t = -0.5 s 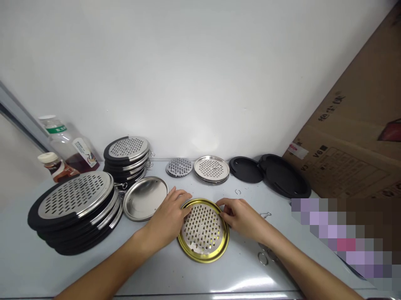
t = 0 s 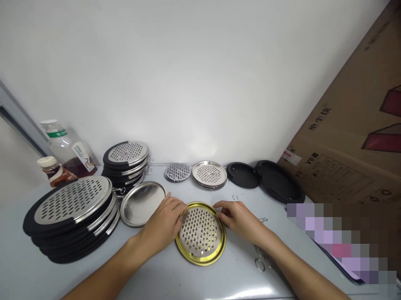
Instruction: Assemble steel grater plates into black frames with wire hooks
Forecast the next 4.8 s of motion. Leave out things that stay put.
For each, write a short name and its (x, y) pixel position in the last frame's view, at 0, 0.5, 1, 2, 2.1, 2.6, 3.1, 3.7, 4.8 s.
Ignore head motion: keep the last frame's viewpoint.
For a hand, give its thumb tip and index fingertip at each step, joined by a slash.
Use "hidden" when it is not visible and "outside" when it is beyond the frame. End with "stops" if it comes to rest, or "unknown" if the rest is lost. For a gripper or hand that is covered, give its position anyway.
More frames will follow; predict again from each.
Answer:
gold-rimmed metal tray: (200, 233) (200, 234) (198, 235) (203, 261) (203, 261) hidden hidden hidden hidden
perforated steel lid: (209, 173) (208, 173) (208, 171) (203, 221) (201, 229) stops
black round frame: (280, 181) (280, 181) (280, 181) (280, 181) (280, 181) (280, 181) (280, 181) (280, 181) (297, 184)
left hand: (180, 216)/(192, 213) (186, 220)/(192, 205) (186, 261)/(195, 204) (189, 252)/(186, 196) (187, 259)/(183, 203) (182, 260)/(182, 209) (182, 262)/(187, 218) (181, 249)/(190, 220) (182, 251)/(190, 220)
right hand: (219, 213)/(212, 210) (222, 186)/(217, 186) (222, 179)/(217, 181) (225, 208)/(217, 206) (224, 212)/(215, 213) (226, 219)/(215, 219) (225, 263)/(212, 214) (223, 261)/(211, 216) (318, 181)/(311, 176)

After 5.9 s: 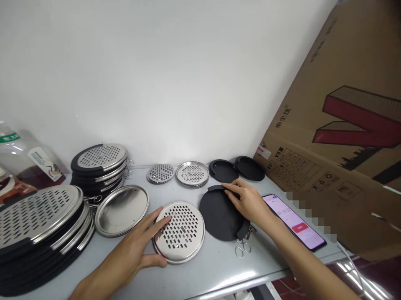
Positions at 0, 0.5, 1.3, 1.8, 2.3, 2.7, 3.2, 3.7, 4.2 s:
perforated steel lid: (179, 231) (184, 229) (186, 228) (186, 228) (189, 205) hidden hidden hidden hidden
black round frame: (224, 213) (212, 229) (203, 233) (204, 235) (188, 215) (184, 230) (184, 236) stops
wire hook: hidden hidden hidden hidden hidden hidden (237, 213) (240, 208) (244, 199)
left hand: (164, 258)/(170, 217) (168, 262)/(173, 218) (177, 262)/(173, 212) (179, 265)/(173, 210) (164, 235)/(157, 198) (161, 225)/(165, 204) (162, 225)/(170, 210) (166, 224)/(175, 211) (226, 231)/(231, 234)
right hand: (229, 190)/(223, 185) (207, 204)/(203, 196) (209, 252)/(196, 197) (203, 265)/(192, 208) (211, 222)/(203, 203) (202, 219)/(213, 231) (212, 213)/(223, 224) (252, 212)/(240, 210) (241, 199)/(240, 201)

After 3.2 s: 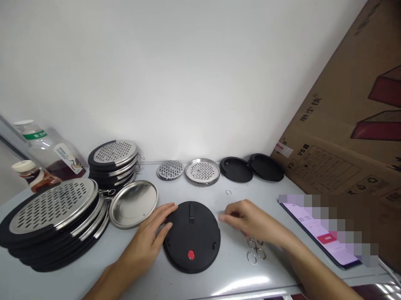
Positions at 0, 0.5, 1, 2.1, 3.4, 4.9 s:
wire hook: (249, 216) (253, 210) (258, 200) (232, 193) (191, 214) (192, 212)
metal split ring: hidden hidden (238, 234) (226, 210) (188, 213) (190, 211)
left hand: (169, 222)/(178, 207) (173, 221)/(182, 208) (236, 234)/(242, 237) (227, 211)/(229, 210) (188, 212)/(194, 209) (189, 211)/(190, 208)
right hand: (222, 214)/(233, 226) (267, 214)/(253, 211) (255, 199)/(253, 201) (237, 193)/(231, 190) (196, 217)/(188, 213) (197, 213)/(191, 212)

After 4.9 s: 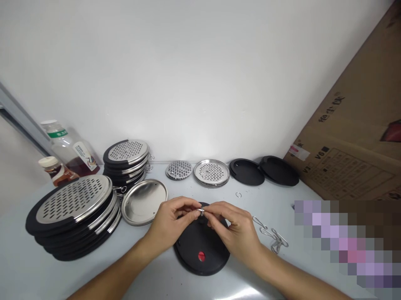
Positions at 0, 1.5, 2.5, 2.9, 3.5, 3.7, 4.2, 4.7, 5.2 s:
wire hook: (204, 213) (203, 215) (202, 220) (202, 221) (202, 218) (202, 216) (206, 208) (210, 201) (210, 205)
metal split ring: (200, 212) (199, 212) (198, 219) (198, 220) (199, 218) (198, 214) (203, 209) (202, 201) (201, 202)
left hand: (199, 212)/(201, 209) (204, 216)/(205, 203) (203, 224)/(210, 216) (203, 225)/(209, 216) (201, 223)/(207, 215) (197, 219)/(203, 208) (199, 210)/(207, 209) (198, 201)/(203, 201) (195, 203)/(201, 202)
right hand: (208, 215)/(202, 213) (203, 214)/(199, 214) (205, 224)/(207, 234) (203, 223)/(206, 233) (204, 219)/(206, 232) (206, 217)/(203, 226) (206, 213)/(205, 203) (213, 204)/(205, 201) (211, 205)/(200, 204)

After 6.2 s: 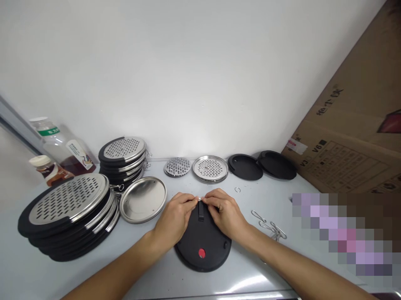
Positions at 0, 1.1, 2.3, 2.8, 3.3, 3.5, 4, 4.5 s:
perforated steel lid: hidden hidden (141, 178) (65, 191) stops
black round frame: (202, 235) (209, 238) (121, 185) (47, 210) stops
metal split ring: (200, 198) (209, 199) hidden hidden hidden hidden hidden hidden
plain steel tray: (143, 199) (143, 199) (143, 199) (143, 199) (143, 199) (143, 199) (144, 195) (169, 198)
left hand: (195, 204)/(206, 203) (211, 248)/(215, 211) (119, 155)/(119, 148) (35, 188)/(40, 179) (30, 183)/(24, 179) (135, 194)/(133, 195) (160, 202)/(160, 210) (176, 218)/(180, 226)
right hand: (209, 202)/(198, 204) (217, 195)/(209, 191) (205, 213)/(201, 218) (202, 215)/(200, 218) (203, 215)/(200, 218) (205, 211)/(202, 212) (208, 208)/(205, 210) (213, 197)/(211, 198)

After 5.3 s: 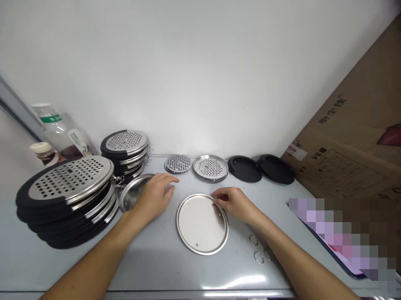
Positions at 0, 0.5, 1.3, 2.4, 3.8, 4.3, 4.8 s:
plain steel tray: (202, 223) (200, 226) (204, 238) (202, 227) (201, 228) (202, 224) (204, 230)
small toothed steel disc: (178, 163) (179, 163) (207, 207) (200, 226) (200, 227) (201, 223) (204, 231)
perforated steel lid: (211, 167) (211, 167) (211, 167) (211, 167) (210, 166) (221, 152) (198, 192)
left hand: (172, 186)/(178, 181) (188, 172)/(175, 157) (208, 236)/(201, 181) (183, 256)/(199, 209) (182, 255)/(197, 210) (186, 255)/(197, 204) (193, 211)/(184, 164)
right hand: (217, 200)/(211, 200) (215, 200)/(210, 201) (216, 191)/(212, 187) (217, 231)/(211, 206) (223, 178)/(217, 179) (233, 171)/(229, 169) (226, 183)/(221, 182)

